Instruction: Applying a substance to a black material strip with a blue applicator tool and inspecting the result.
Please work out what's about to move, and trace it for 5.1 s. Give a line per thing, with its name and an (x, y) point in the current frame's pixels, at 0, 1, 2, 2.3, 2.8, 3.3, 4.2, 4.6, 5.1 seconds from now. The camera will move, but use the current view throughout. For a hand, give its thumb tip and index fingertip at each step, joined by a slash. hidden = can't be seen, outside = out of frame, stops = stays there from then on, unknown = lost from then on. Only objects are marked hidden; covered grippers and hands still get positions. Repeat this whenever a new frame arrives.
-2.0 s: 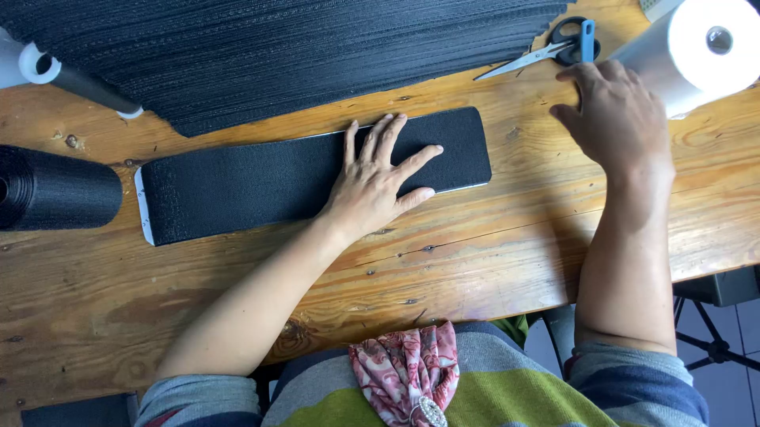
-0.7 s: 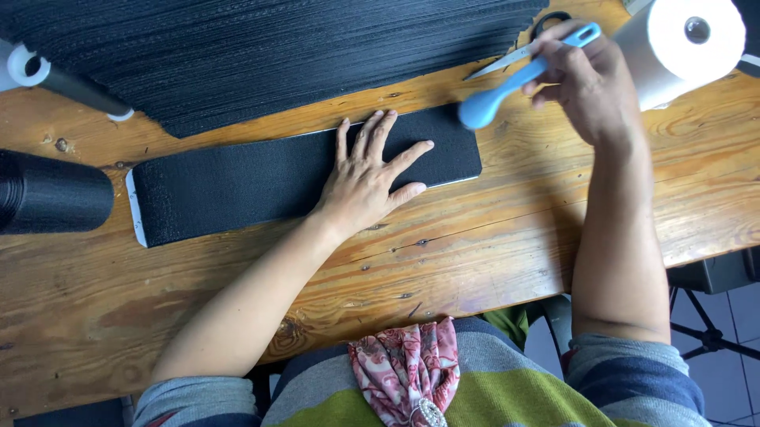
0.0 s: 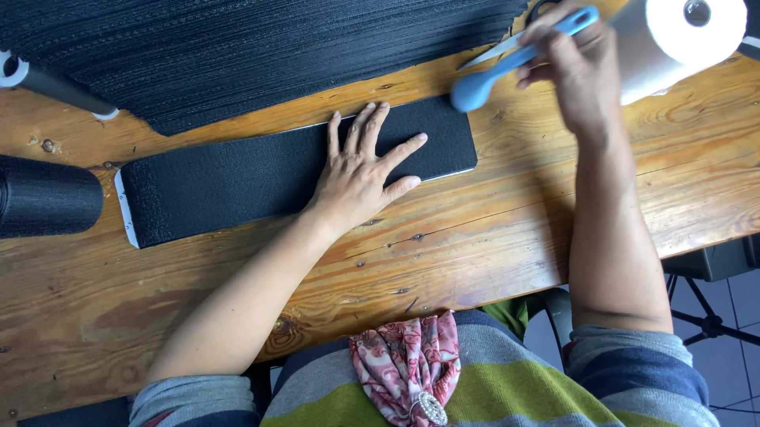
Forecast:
blue plastic brush: (515, 62) (478, 73) (501, 72) (476, 124) (487, 76) (510, 57) (502, 67) (491, 69) (493, 76)
right hand: (541, 29)/(526, 39) (498, 43)/(489, 56) (515, 42)/(506, 62) (482, 95)/(479, 113) (502, 51)/(491, 66) (532, 27)/(519, 46) (529, 40)/(513, 54) (518, 48)/(503, 60) (521, 54)/(507, 63)

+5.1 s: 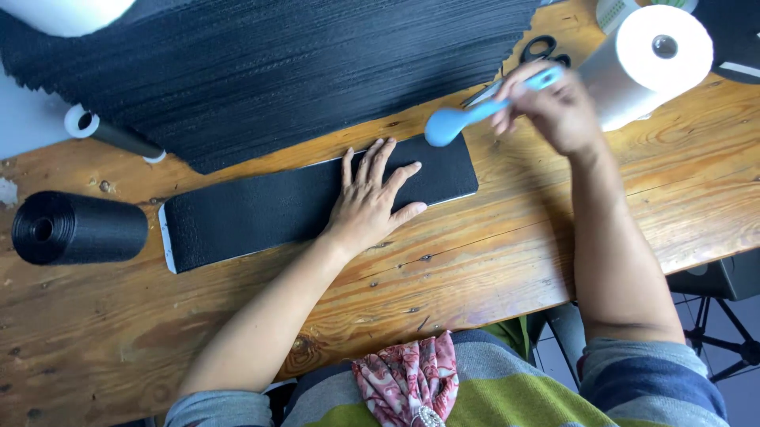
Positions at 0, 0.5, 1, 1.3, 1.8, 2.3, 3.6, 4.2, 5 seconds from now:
blue plastic brush: (486, 110) (491, 108) (515, 133) (473, 164) (444, 125) (473, 115) (440, 151) (486, 130) (446, 159)
black material strip: (319, 200) (319, 201) (318, 201) (320, 201) (321, 200) (339, 203) (356, 186) stops
white backing board: (166, 238) (166, 238) (167, 238) (168, 237) (168, 239) (189, 254) (203, 226) stops
left hand: (423, 206)/(416, 166) (423, 206)/(416, 166) (422, 206)/(416, 166) (423, 207)/(417, 167) (427, 208)/(399, 161) (403, 218)/(406, 165) (373, 215)/(371, 167) stops
right hand: (509, 91)/(497, 99) (505, 82)/(497, 95) (521, 102)/(512, 120) (475, 144)/(467, 156) (457, 99)/(449, 114) (489, 83)/(476, 105) (446, 127)/(441, 141) (499, 107)/(487, 114) (447, 140)/(442, 153)

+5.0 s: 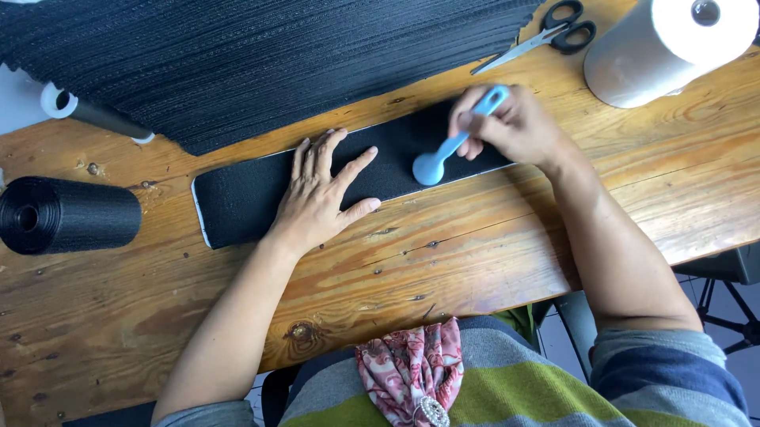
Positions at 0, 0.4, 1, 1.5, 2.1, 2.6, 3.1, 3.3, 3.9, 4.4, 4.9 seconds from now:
blue plastic brush: (456, 140) (480, 122) (448, 106) (448, 95) (437, 156) (520, 91) (500, 82) (422, 138) (451, 92) (412, 129) (435, 123)
black material strip: (361, 168) (360, 167) (360, 166) (362, 167) (363, 167) (364, 167) (363, 167) (364, 167) (361, 169) (367, 166) (413, 169)
white backing board: (198, 213) (199, 214) (198, 214) (199, 215) (199, 214) (199, 214) (199, 213) (200, 214) (198, 214) (205, 216) (250, 210)
left hand: (376, 200)/(374, 149) (377, 200)/(374, 149) (376, 199)/(374, 149) (376, 199)/(374, 150) (378, 200)/(376, 149) (377, 200)/(375, 149) (378, 199)/(375, 149) (378, 202)/(373, 154) (382, 201)/(359, 145) (389, 200)/(364, 135) (438, 206)/(403, 119)
right hand: (457, 118)/(452, 133) (496, 87)/(487, 100) (463, 96)/(452, 105) (467, 81)/(455, 86) (448, 127)/(441, 139) (539, 57)/(524, 73) (521, 55)/(513, 64) (430, 124)/(420, 124) (472, 69)/(460, 81) (419, 116)/(412, 121) (446, 100)/(435, 113)

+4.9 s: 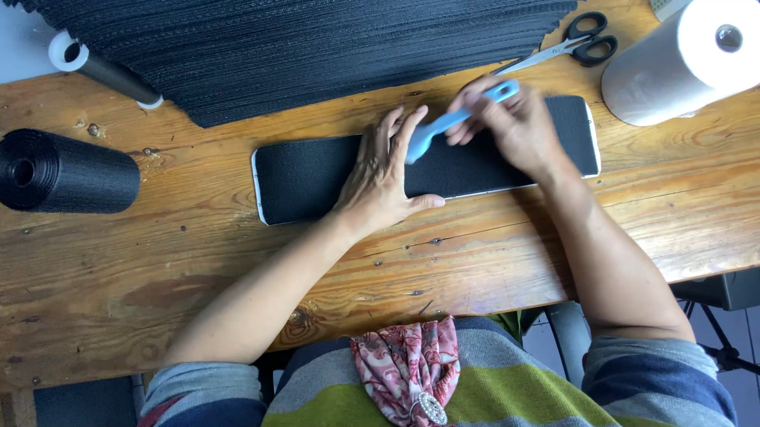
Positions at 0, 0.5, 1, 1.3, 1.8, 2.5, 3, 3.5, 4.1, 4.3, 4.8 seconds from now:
blue plastic brush: (454, 119) (456, 104) (461, 103) (446, 115) (399, 129) (387, 115) (371, 148) (376, 133) (355, 132) (338, 182) (308, 159)
white backing board: (256, 187) (251, 193) (432, 197) (428, 200) (426, 201) (421, 201) (427, 202) (445, 198) (435, 196) (423, 199) (407, 203)
left hand: (445, 204)/(422, 111) (427, 201)/(403, 108) (349, 215)/(321, 142) (351, 215)/(323, 143) (352, 216)/(324, 144) (357, 223)/(312, 131) (360, 223)/(317, 131) (320, 225)/(294, 142) (307, 227)/(288, 150) (307, 229)/(289, 151) (305, 235)/(275, 124)
right hand: (469, 97)/(455, 108) (486, 77)/(472, 92) (488, 73)/(476, 90) (468, 91)/(455, 102) (420, 110)/(404, 118) (409, 95)/(397, 102) (387, 130)/(380, 135) (396, 111)/(382, 120) (372, 127)/(361, 129) (340, 165)/(332, 177) (319, 146)/(307, 150)

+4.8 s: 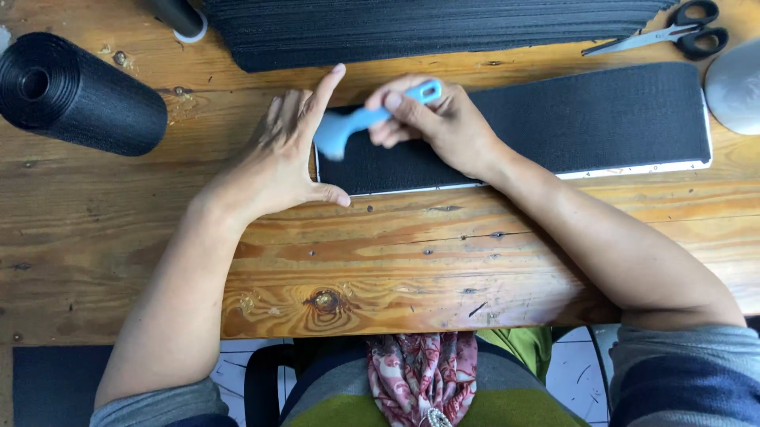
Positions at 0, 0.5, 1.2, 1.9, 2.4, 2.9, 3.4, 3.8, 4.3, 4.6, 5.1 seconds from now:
blue plastic brush: (372, 116) (373, 121) (502, 104) (471, 176) (502, 107) (545, 84) (558, 106) (584, 106) (576, 69) (535, 102) (571, 53)
black material strip: (511, 133) (512, 139) (472, 142) (469, 144) (427, 159) (389, 131) (379, 136) stops
white backing board: (475, 185) (471, 187) (470, 186) (503, 188) (237, 167) (203, 170) (196, 166) stops
left hand: (346, 209)/(338, 70) (345, 204)/(333, 68) (372, 195)/(363, 95) (369, 193)/(371, 114) (392, 197)/(384, 101) (367, 183)/(355, 99) (348, 191)/(344, 101) stops
right hand: (390, 100)/(370, 107) (387, 107)/(369, 111) (523, 75)/(502, 89) (471, 157)/(456, 172) (522, 86)/(495, 95) (564, 66)/(541, 74) (568, 80)/(549, 94) (596, 79)/(581, 91) (607, 37)/(576, 59) (549, 79)/(522, 94) (610, 31)/(578, 40)

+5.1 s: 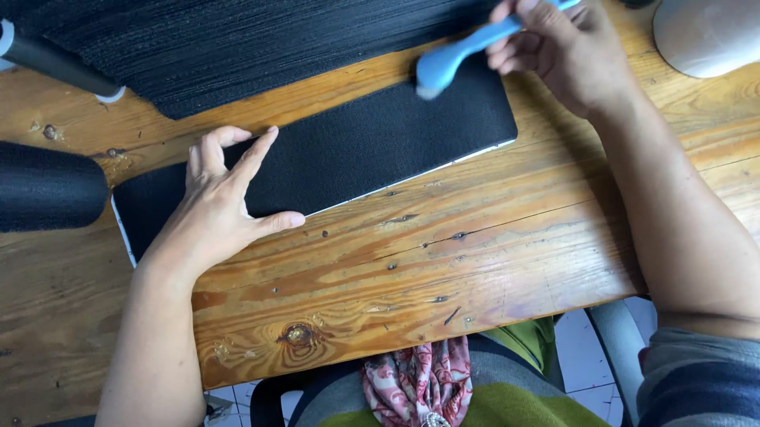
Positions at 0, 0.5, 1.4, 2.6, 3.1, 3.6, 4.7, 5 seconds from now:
blue plastic brush: (484, 38) (447, 93) (460, 84) (596, 84) (618, 96) (602, 74) stops
black material strip: (317, 160) (318, 159) (316, 161) (323, 166) (330, 148) (337, 144) (333, 145) (330, 144)
white backing board: (121, 230) (123, 229) (123, 229) (126, 222) (134, 208) (134, 198) (334, 93) (334, 93)
left hand: (295, 222)/(274, 132) (296, 220)/(275, 131) (296, 223)/(275, 131) (297, 224)/(280, 134) (309, 204)/(293, 133) (287, 195)/(259, 120) (298, 211)/(268, 149) (308, 202)/(284, 121)
right hand: (525, 4)/(497, 19) (464, 67)/(446, 83) (479, 50)/(462, 70) (597, 22)/(587, 63) (533, 54)/(569, 37) (485, 129)/(472, 47) (478, 174)/(453, 120) (466, 177)/(443, 122)

